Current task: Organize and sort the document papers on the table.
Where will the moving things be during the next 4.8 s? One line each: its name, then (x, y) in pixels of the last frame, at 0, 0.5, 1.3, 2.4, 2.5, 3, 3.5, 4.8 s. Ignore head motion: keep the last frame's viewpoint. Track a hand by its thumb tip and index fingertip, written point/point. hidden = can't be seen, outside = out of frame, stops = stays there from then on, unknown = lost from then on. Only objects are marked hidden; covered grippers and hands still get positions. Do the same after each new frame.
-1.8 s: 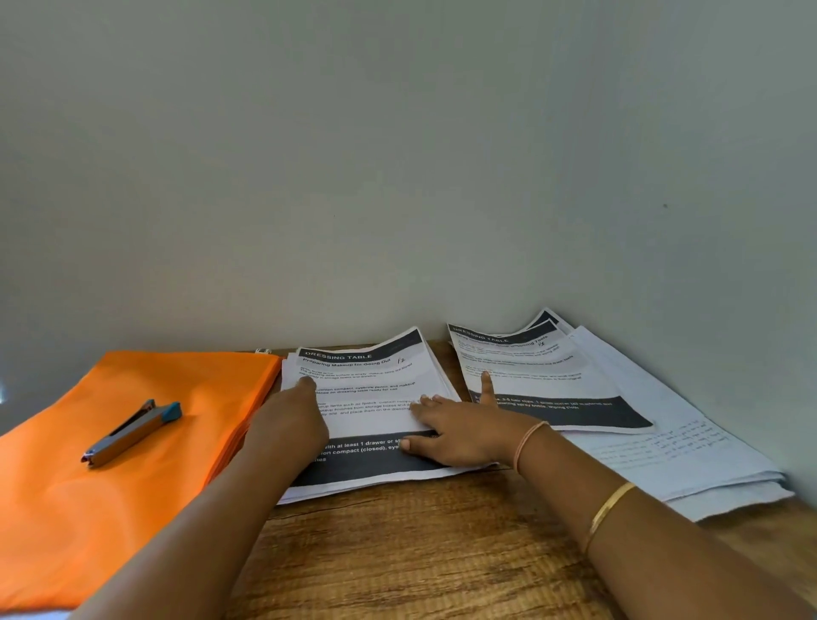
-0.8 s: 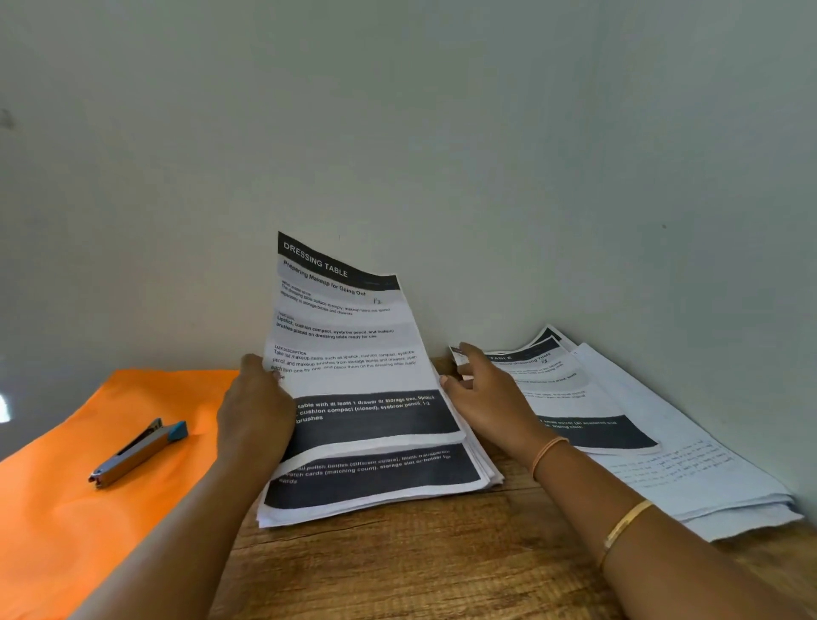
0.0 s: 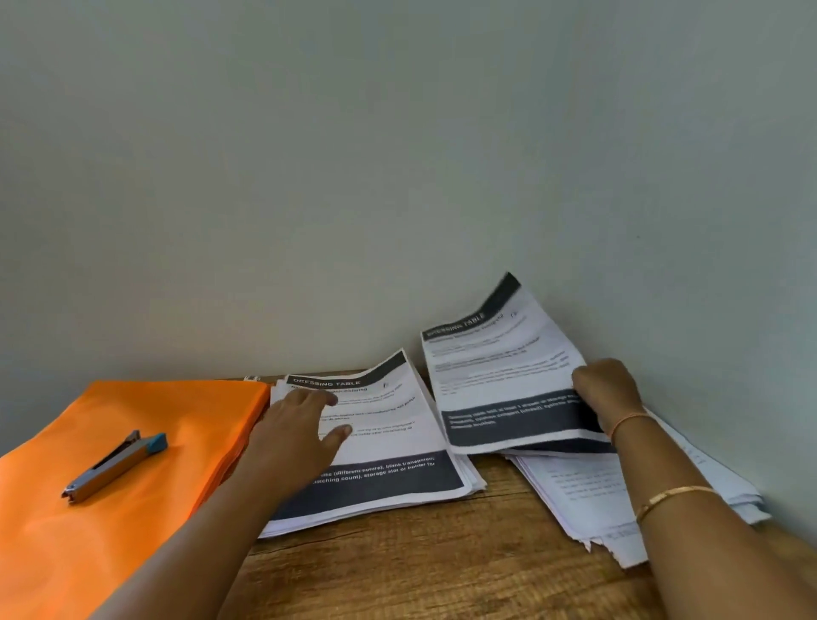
printed sheet with black bands, headed Dressing Table: (504, 371) (514, 400) (528, 398) (566, 440) hidden hidden hidden hidden
printed sheet with black bands, headed Dressing Table: (373, 432) (373, 432) (358, 422) (472, 369) (492, 379) (521, 400) (515, 400) (561, 399)
printed sheet with black bands, headed Dressing Table: hidden hidden hidden (368, 430) (368, 430) (360, 425) (362, 421) (401, 391)
left hand: (352, 421)/(339, 388) (393, 498)/(370, 437) (403, 456)/(385, 441) (407, 460)/(392, 397) (407, 470)/(388, 406) (403, 508)/(391, 449) (405, 482)/(397, 458) (415, 451)/(412, 447)
right hand: (584, 385)/(577, 390) (562, 390)/(572, 382) (449, 388)/(457, 372) (548, 363)/(533, 346) (575, 374)/(565, 364) (590, 401)/(590, 404) (547, 384)/(557, 358) (468, 399)/(442, 359)

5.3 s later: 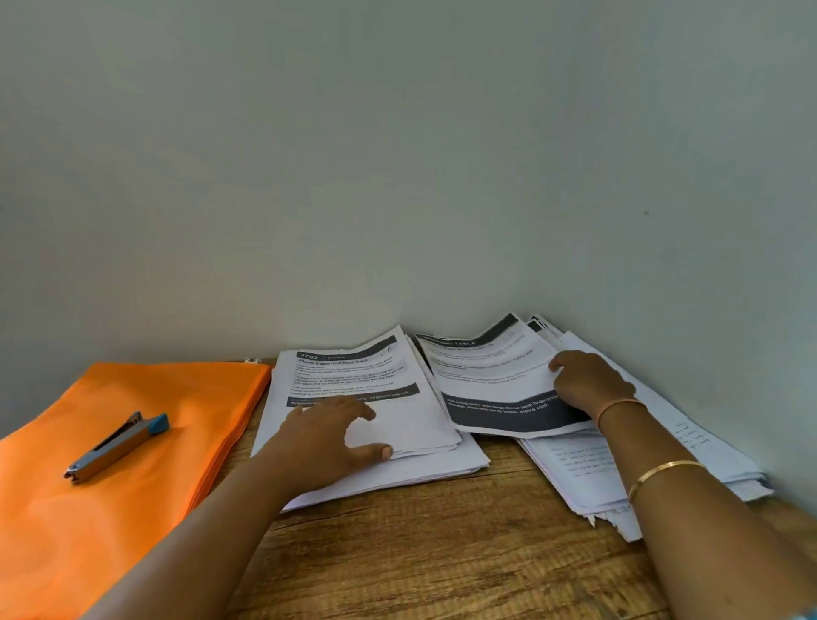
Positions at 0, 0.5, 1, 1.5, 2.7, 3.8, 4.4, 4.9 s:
printed sheet with black bands, headed Dressing Table: (498, 380) (519, 380) (531, 375) (531, 375) hidden hidden hidden hidden
numbered sheet with two thin dark stripes: (360, 399) (360, 399) (356, 389) (370, 358) (513, 379) (535, 379) (535, 379) hidden
numbered sheet with two thin dark stripes: hidden hidden hidden (396, 425) (396, 425) (363, 379) (418, 352) (499, 373)
left hand: (396, 448)/(380, 411) (395, 455)/(375, 416) (379, 418)/(368, 428) (387, 385)/(388, 386) (391, 464)/(373, 420) (382, 401)/(372, 403) (381, 399)/(374, 388) (400, 462)/(380, 422)
right hand: (563, 373)/(549, 365) (464, 370)/(487, 366) (451, 386)/(478, 381) (466, 314)/(428, 349) (579, 377)/(575, 385) (436, 341)/(418, 368) (509, 338)/(477, 322) (580, 374)/(573, 390)

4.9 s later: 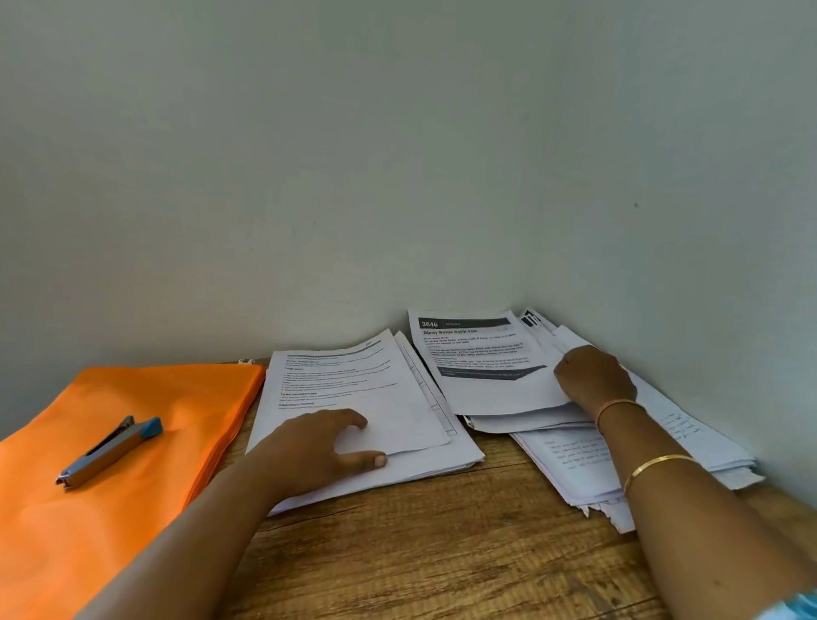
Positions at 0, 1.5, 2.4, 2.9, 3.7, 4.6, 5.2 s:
numbered sheet with two thin dark stripes: (492, 368) (503, 392) (503, 392) hidden hidden hidden hidden
white sheet with short text sections: (351, 399) (348, 375) (430, 329) (511, 383) (551, 390) (563, 399) (563, 399)
white sheet with printed table: hidden (357, 434) (357, 434) (357, 434) (357, 434) (351, 415) (313, 379)
left hand: (394, 459)/(375, 420) (386, 399)/(382, 400) (330, 423)/(297, 392) (334, 430)/(291, 400) (333, 429)/(288, 405) (284, 414)/(263, 401) (238, 380)/(246, 379)
right hand: (573, 367)/(566, 383) (427, 338)/(408, 387) (520, 349)/(508, 310) (580, 373)/(583, 370) (484, 414)/(509, 378) (447, 412)/(465, 384) (400, 386)/(411, 359)

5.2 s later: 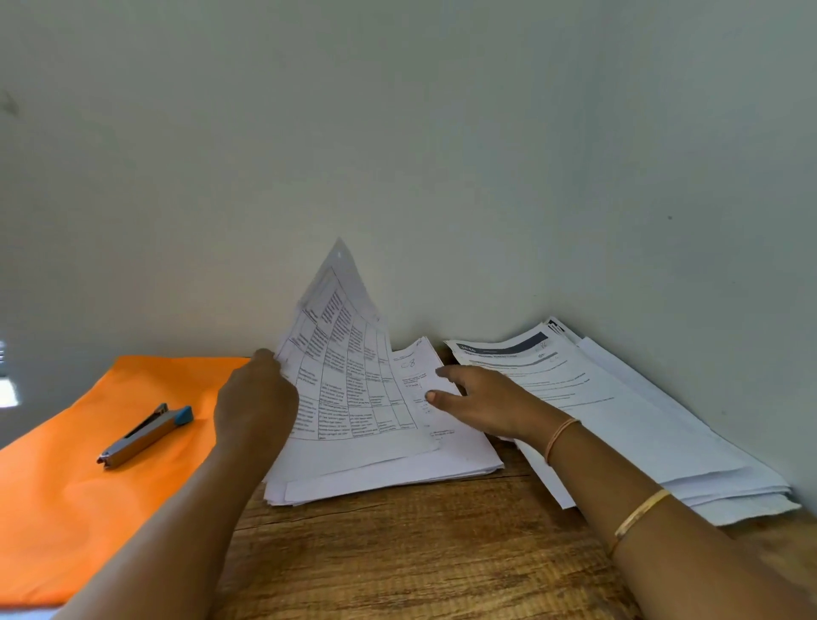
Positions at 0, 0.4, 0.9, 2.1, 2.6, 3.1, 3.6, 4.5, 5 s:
white sheet with printed table: (347, 377) (345, 329) (504, 353) (584, 421) (584, 421) (584, 421) (584, 421) (584, 421) hidden
question sheet with small data table: (434, 403) (434, 403) (434, 403) (434, 403) (372, 415) (360, 404) (357, 357) (505, 353) (562, 412)
left hand: (266, 374)/(274, 374) (257, 342)/(256, 337) (368, 376)/(357, 350) (347, 418)/(324, 380) (316, 408)/(290, 375) (289, 389)/(281, 379) (272, 353)/(276, 352) (377, 421)/(352, 384) (401, 486)/(367, 412)
right hand: (422, 389)/(433, 363) (412, 364)/(428, 330) (566, 353)/(560, 360) (427, 406)/(431, 368) (401, 442)/(409, 410) (393, 449)/(404, 403) (406, 380)/(432, 330) (597, 374)/(600, 376) (630, 395)/(641, 392)

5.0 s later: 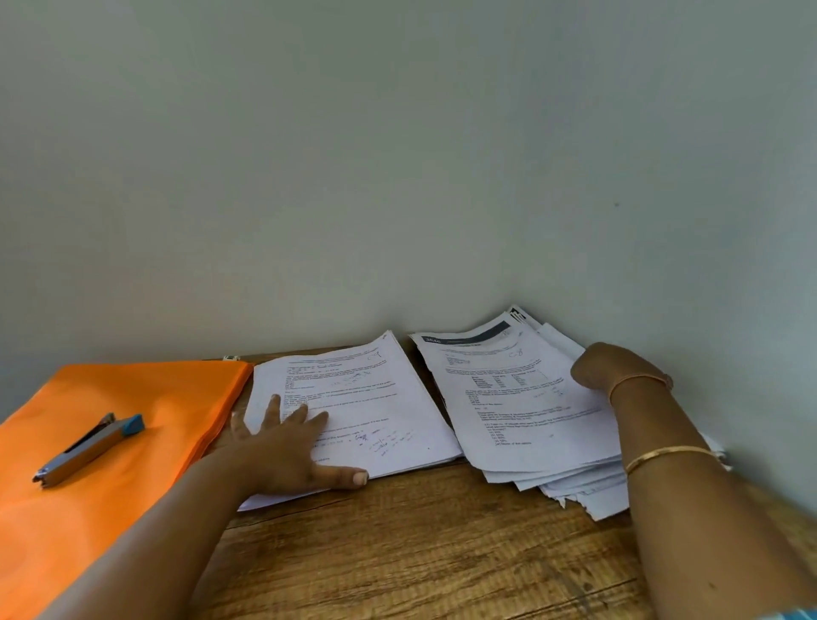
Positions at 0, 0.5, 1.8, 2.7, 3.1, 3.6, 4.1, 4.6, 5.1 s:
question sheet with handwritten notes: (347, 412) (347, 412) (327, 411) (325, 395) (335, 351) (340, 399) (482, 370) (522, 402) (526, 403)
left hand: (363, 479)/(332, 408) (364, 480)/(342, 413) (354, 456)/(320, 405) (360, 438)/(336, 399) (333, 373)/(343, 347) (384, 454)/(379, 434) (342, 397)/(339, 394) (338, 422)/(330, 405) (367, 473)/(350, 418)
right hand: (586, 375)/(596, 373) (437, 399)/(465, 379) (364, 444)/(368, 397) (385, 375)/(399, 351) (415, 336)/(418, 332) (421, 381)/(394, 359) (563, 339)/(553, 344) (588, 380)/(596, 379) (409, 393)/(404, 376)

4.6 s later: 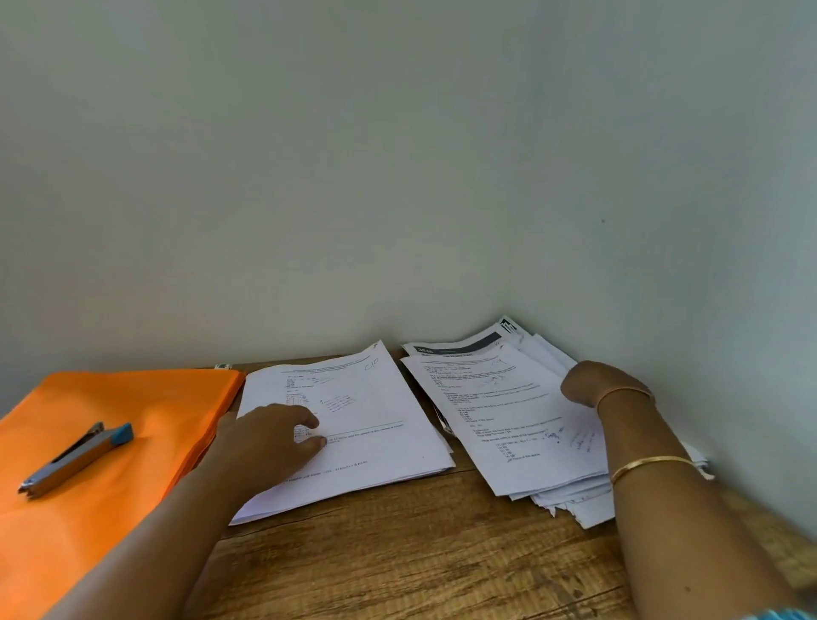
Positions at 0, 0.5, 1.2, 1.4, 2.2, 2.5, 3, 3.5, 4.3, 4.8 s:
question sheet with handwritten notes: (342, 424) (342, 424) (342, 424) (342, 424) (342, 424) (331, 417) (338, 398) (417, 328) (496, 416) (527, 413)
left hand: (331, 432)/(323, 415) (362, 483)/(343, 428) (359, 489)/(348, 428) (358, 487)/(347, 431) (363, 493)/(348, 432) (356, 491)/(347, 433) (356, 484)/(338, 410) (349, 401)/(321, 360) (321, 417)/(308, 392) (319, 443)/(281, 407)
right hand: (577, 390)/(584, 389) (402, 403)/(397, 385) (370, 415)/(388, 381) (376, 401)/(388, 373) (378, 424)/(391, 401) (370, 411)/(377, 393) (409, 385)/(395, 336) (509, 355)/(496, 342) (525, 376)/(532, 354) (435, 404)/(464, 386)

